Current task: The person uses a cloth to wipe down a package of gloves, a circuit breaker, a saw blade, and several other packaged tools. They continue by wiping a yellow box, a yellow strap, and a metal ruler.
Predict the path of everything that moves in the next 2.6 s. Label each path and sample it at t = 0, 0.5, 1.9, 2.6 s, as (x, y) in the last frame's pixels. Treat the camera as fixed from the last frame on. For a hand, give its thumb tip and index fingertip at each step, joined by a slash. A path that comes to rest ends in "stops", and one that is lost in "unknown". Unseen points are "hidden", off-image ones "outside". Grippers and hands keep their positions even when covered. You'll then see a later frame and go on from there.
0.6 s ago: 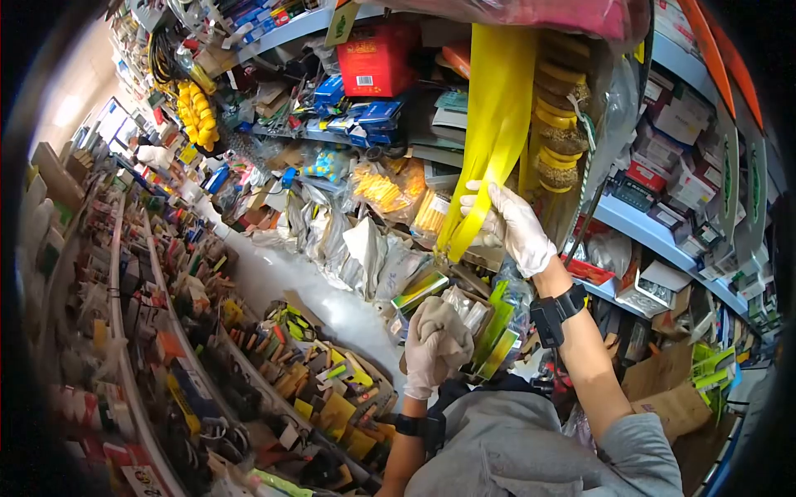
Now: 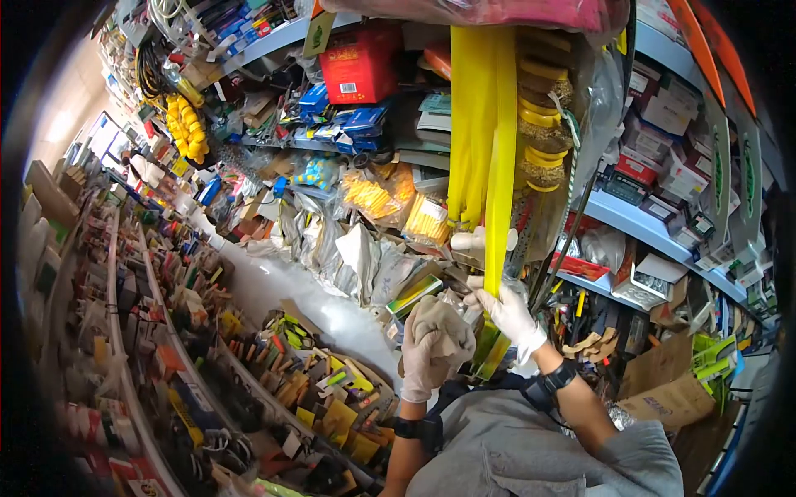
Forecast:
beige wiping cloth: (442, 333) (483, 346) (494, 339) (554, 348)
yellow strap: (501, 186) (503, 187) (487, 196) (531, 222)
green and white striped cord: (576, 152) (576, 152) (606, 204) (601, 230)
left hand: (441, 332)/(423, 302) (469, 333)/(477, 302) (479, 331)/(479, 313) (546, 345)/(532, 311)
right hand: (480, 293)/(471, 285) (499, 314)/(487, 309) (598, 230)/(589, 233) (551, 333)/(547, 324)

